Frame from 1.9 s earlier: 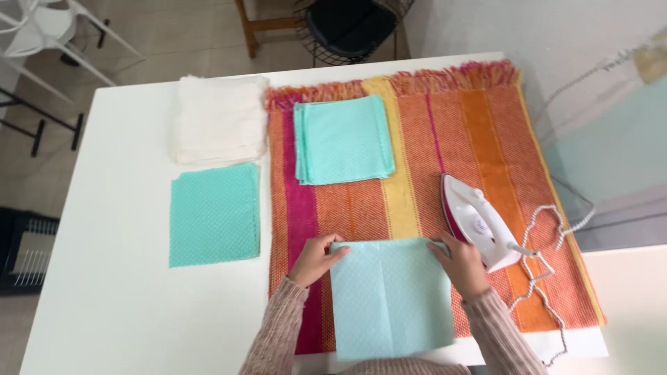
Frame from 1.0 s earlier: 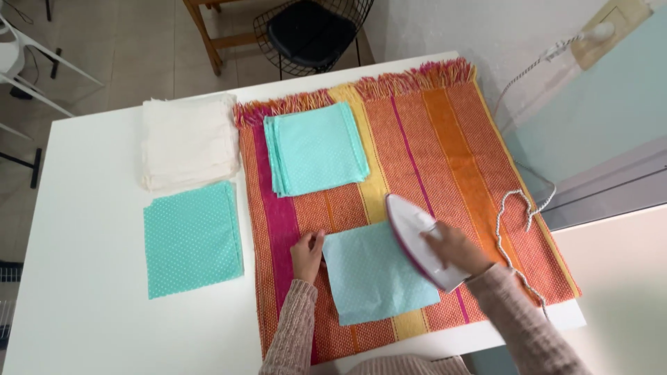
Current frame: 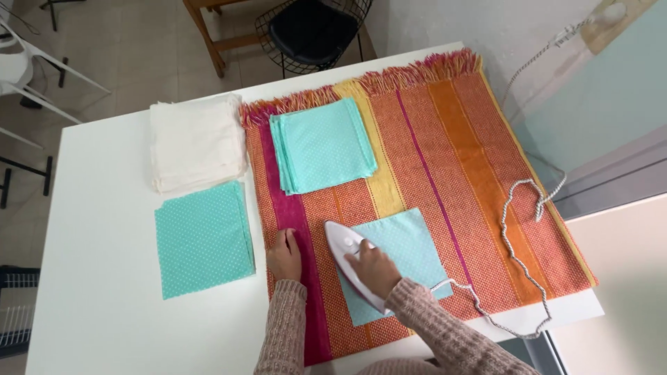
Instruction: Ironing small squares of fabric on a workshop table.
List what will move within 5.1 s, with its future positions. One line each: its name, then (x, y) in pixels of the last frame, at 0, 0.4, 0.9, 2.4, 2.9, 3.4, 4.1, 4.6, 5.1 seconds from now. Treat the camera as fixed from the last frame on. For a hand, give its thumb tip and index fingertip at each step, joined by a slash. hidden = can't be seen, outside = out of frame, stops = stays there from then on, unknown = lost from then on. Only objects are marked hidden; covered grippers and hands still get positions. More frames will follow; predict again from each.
white and magenta corded iron: (360, 267) (423, 241) (408, 246) (372, 286) (404, 292) (450, 272) (404, 294) (493, 260) (501, 251)
left hand: (290, 232)/(294, 233) (329, 234)/(323, 234) (335, 231)/(327, 229) (300, 233)/(310, 229) (316, 232)/(318, 227) (314, 234)/(318, 229) (306, 235)/(309, 233) (393, 231)/(379, 218) (413, 235)/(410, 226)
right hand: (343, 256)/(361, 250) (413, 226)/(429, 233) (393, 229)/(409, 234) (360, 284)/(371, 276) (397, 287)/(408, 280) (441, 263)/(458, 265) (397, 290)/(405, 282) (488, 243)/(505, 243) (428, 271)/(452, 233)

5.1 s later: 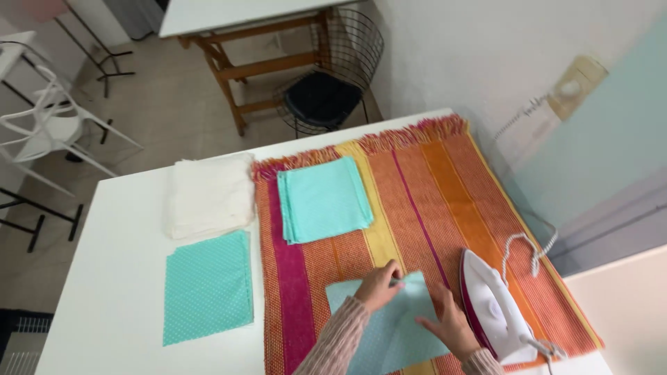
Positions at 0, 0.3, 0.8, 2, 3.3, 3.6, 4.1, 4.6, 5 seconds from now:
pale blue dotted fabric square: (388, 323) (381, 336) (366, 334) (367, 322) (364, 314) stops
white and magenta corded iron: (496, 308) (496, 308) (496, 308) (496, 308) (469, 290) (420, 245) (431, 248) (430, 248) (425, 247)
left hand: (400, 284)/(397, 276) (368, 318)/(370, 294) (318, 300)/(309, 273) (370, 271)/(369, 264) (375, 261)/(382, 262) (375, 261)/(381, 261) (372, 260)/(381, 260) (375, 262)/(378, 262) (363, 267)/(365, 265)
right hand: (417, 322)/(439, 284) (423, 346)/(422, 337) (386, 278)/(384, 266) (389, 267)/(388, 261) (465, 278)/(482, 272) (419, 249)/(428, 235) (429, 260)/(439, 247) (428, 260)/(437, 246) (423, 259)/(432, 245)

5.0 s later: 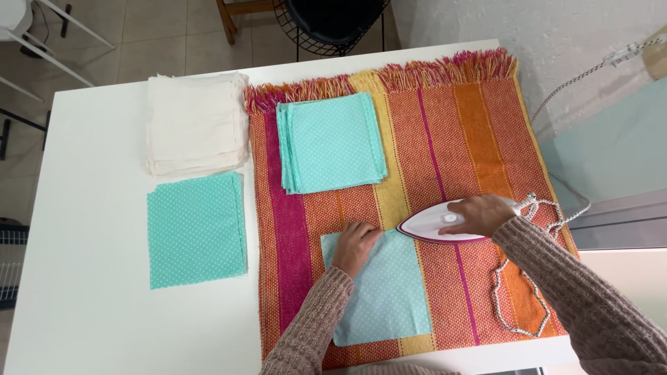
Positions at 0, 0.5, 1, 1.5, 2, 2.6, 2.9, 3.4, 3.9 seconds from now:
white and magenta corded iron: (452, 221) (454, 221) (455, 212) (450, 215) (438, 217) (425, 218) (420, 217) (403, 217) (386, 222)
left hand: (377, 232)/(380, 231) (382, 232)/(385, 231) (387, 230)/(389, 232) (388, 231)/(389, 232) (353, 235)/(355, 234) (354, 237)/(361, 235) (351, 239)/(357, 238) (327, 240)/(332, 236) (321, 243)/(326, 239)
right hand: (446, 233)/(457, 217) (448, 231)/(458, 214) (451, 223)/(461, 206) (444, 229)/(457, 212) (432, 230)/(444, 213) (418, 230)/(431, 214) (411, 231)/(422, 214) (392, 231)/(407, 215) (371, 234)/(390, 217)

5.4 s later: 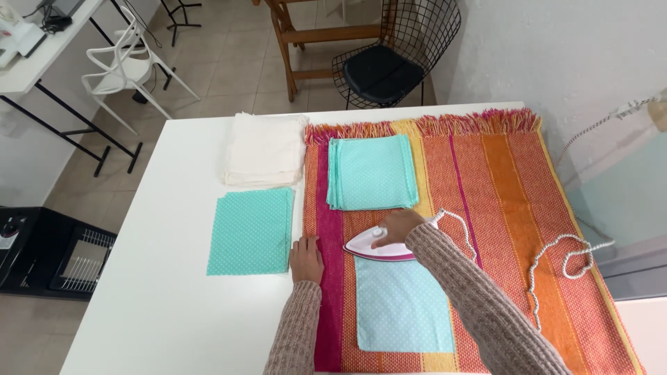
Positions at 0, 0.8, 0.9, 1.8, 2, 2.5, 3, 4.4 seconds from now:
white and magenta corded iron: (390, 242) (389, 242) (388, 242) (391, 241) (391, 241) (389, 241) (386, 239) (403, 235)
left hand: (316, 249)/(319, 239) (317, 251)/(318, 240) (316, 250)/(317, 240) (318, 249)/(318, 239) (319, 249)/(318, 239) (323, 248)/(325, 232) (321, 245)/(323, 227) (350, 241)/(351, 241)
right hand: (375, 243)/(384, 234) (375, 247)/(384, 235) (376, 246)/(385, 235) (377, 243)/(386, 233) (377, 244)/(386, 233) (376, 244)/(385, 231) (368, 236)/(380, 227) (387, 235)/(401, 226)

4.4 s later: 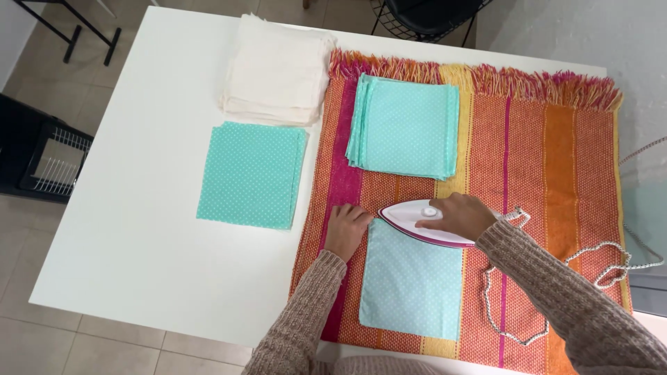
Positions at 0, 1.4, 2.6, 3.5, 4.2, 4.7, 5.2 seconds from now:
pale blue dotted fabric square: (414, 278) (414, 278) (414, 278) (414, 278) (414, 278) (416, 280) (411, 256)
white and magenta corded iron: (436, 223) (389, 218) (385, 221) (419, 225) (518, 234) (529, 250) (529, 250)
left hand: (370, 217)/(371, 217) (319, 228)/(324, 239) (325, 230)/(328, 239) (343, 231)/(352, 207) (387, 230)/(381, 215) (387, 235)/(385, 229) (378, 244)/(363, 230)
right hand: (418, 221)/(434, 210) (368, 221)/(388, 208) (365, 222)/(385, 210) (394, 220)/(414, 210) (505, 222)/(522, 217) (428, 245)/(428, 221) (449, 270)/(445, 249)

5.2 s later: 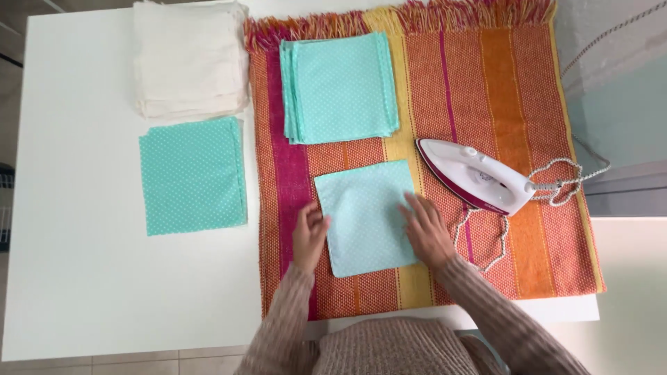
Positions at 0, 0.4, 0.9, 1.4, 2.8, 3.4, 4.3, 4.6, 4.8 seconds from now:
pale blue dotted fabric square: (369, 218) (373, 226) (375, 231) stops
white and magenta corded iron: (475, 177) (475, 177) (475, 177) (475, 177) (464, 211) (502, 280) (489, 277) (481, 276) (476, 276)
left hand: (330, 214)/(317, 204) (345, 286)/(337, 264) (339, 286)/(337, 284) (422, 280)/(422, 270) (417, 266)/(431, 262) (419, 267)/(431, 262) (415, 270)/(414, 263) (412, 272)/(410, 262) (389, 274)/(388, 270)
right hand: (406, 223)/(397, 204) (458, 275)/(450, 263) (433, 275)/(432, 272) (432, 273)/(435, 268) (464, 197)/(472, 208) (503, 291)/(515, 273) (485, 291)/(494, 277) (478, 291)/(487, 276) (473, 292)/(484, 277)

